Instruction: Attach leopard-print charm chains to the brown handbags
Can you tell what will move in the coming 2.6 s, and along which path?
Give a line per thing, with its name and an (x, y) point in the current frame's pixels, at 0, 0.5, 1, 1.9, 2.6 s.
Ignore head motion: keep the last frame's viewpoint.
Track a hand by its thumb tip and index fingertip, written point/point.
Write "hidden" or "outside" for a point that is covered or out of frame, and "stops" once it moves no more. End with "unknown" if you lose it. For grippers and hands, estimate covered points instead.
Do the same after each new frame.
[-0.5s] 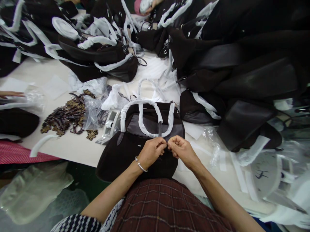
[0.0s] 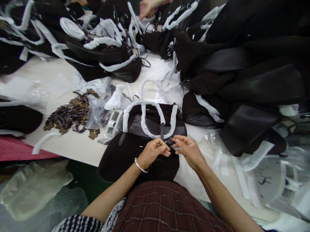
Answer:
leopard-print charm chain with ring: (169, 146) (164, 145) (163, 145) (163, 146) (162, 149)
right hand: (175, 140)/(174, 137) (168, 141)/(167, 140) (167, 143)/(166, 140) (167, 146)/(166, 145) (172, 142)/(171, 140)

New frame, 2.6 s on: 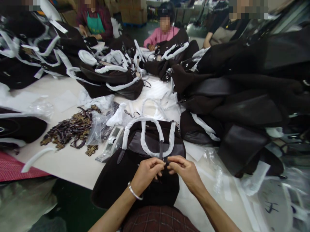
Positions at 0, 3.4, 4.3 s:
brown handbag with white-wrapped handles: (139, 166) (172, 54) (172, 54)
brown handbag with white-wrapped handles: hidden (124, 118) (155, 161)
left hand: (162, 165)/(164, 164) (126, 118)/(127, 112) (140, 166)/(139, 153)
right hand: (172, 161)/(171, 159) (164, 49)/(167, 45) (193, 162)/(185, 152)

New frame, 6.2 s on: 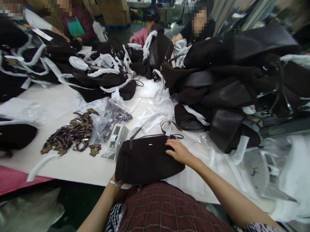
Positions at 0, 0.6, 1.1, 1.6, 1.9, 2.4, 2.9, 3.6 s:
bunch of leopard-print charm chains: hidden hidden hidden (48, 135) outside (184, 155) (193, 156) (194, 156)
left hand: (124, 158)/(129, 155) (88, 153)/(68, 151) (78, 139)/(66, 128) (58, 135)/(54, 133) (9, 122)/(1, 122) (191, 162)/(188, 155) (157, 176)/(163, 172) (148, 175)/(147, 177)
right hand: (166, 152)/(163, 146) (159, 159)/(155, 150) unknown

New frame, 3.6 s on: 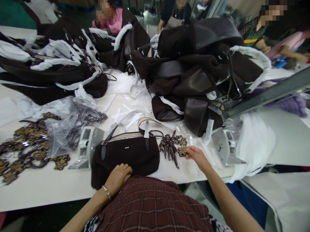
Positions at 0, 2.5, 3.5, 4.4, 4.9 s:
brown handbag with white-wrapped handles: (125, 158) (140, 148) stops
bunch of leopard-print charm chains: (173, 145) (75, 139) hidden hidden hidden
clear plastic bag of braided cords: (75, 124) (75, 124) (78, 120) (86, 112) (68, 118)
left hand: (130, 174)/(130, 176) outside (30, 134)/(33, 131) (44, 136)/(47, 129) (1, 146)/(12, 138)
right hand: (185, 149)/(185, 150) (64, 143)/(79, 140) (74, 127)/(75, 126) (78, 124)/(77, 124) (58, 110)/(68, 114)

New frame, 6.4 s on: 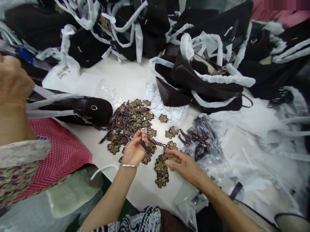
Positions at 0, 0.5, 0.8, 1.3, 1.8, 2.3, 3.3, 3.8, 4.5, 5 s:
dark braided charm cord: (154, 141) (167, 201) (172, 220) (166, 226) (163, 229) (165, 217) hidden hidden (191, 208) outside
silver metal ring: hidden hidden hidden hidden hidden hidden hidden (143, 120) (143, 124) (159, 153)
left hand: (142, 137)/(139, 132) (165, 209)/(168, 206) (169, 231)/(171, 224) (165, 218)/(174, 201) (165, 220)/(169, 201) (160, 210)/(162, 202) (144, 107)/(140, 102) (148, 132)/(151, 129) (141, 128)/(142, 126) (160, 151)/(157, 148)
right hand: (166, 161)/(165, 153) (174, 202)/(168, 199) (182, 221)/(181, 222) (183, 230)/(172, 216) (170, 227)/(161, 211) outside/(174, 228) unknown

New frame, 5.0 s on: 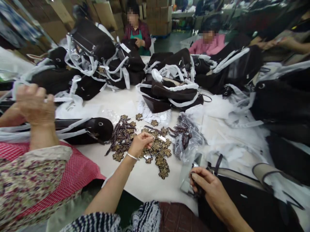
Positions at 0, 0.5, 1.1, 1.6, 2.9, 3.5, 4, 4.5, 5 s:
dark braided charm cord: (196, 182) (196, 184) (196, 184) (196, 180) (201, 209) (204, 208) (190, 190) (191, 184) (167, 167)
silver metal ring: (152, 138) (188, 168) (186, 169) (185, 166) (206, 211) (204, 209) (188, 188) (185, 180) (164, 165)
left hand: (153, 137)/(151, 138) (190, 168)/(187, 167) (188, 169)/(186, 165) (182, 166)/(185, 161) (196, 204)/(192, 205) (202, 208)/(201, 206) (189, 189)/(191, 188) (182, 182)/(187, 184) (165, 166)/(164, 169)
right hand: (192, 174)/(189, 175) (192, 174)/(189, 171) (192, 172)/(189, 169) (192, 166)/(189, 164) (214, 220)/(201, 205) (208, 206)/(203, 201) (192, 190)/(186, 188) (188, 183)/(186, 181) (168, 166)/(167, 166)

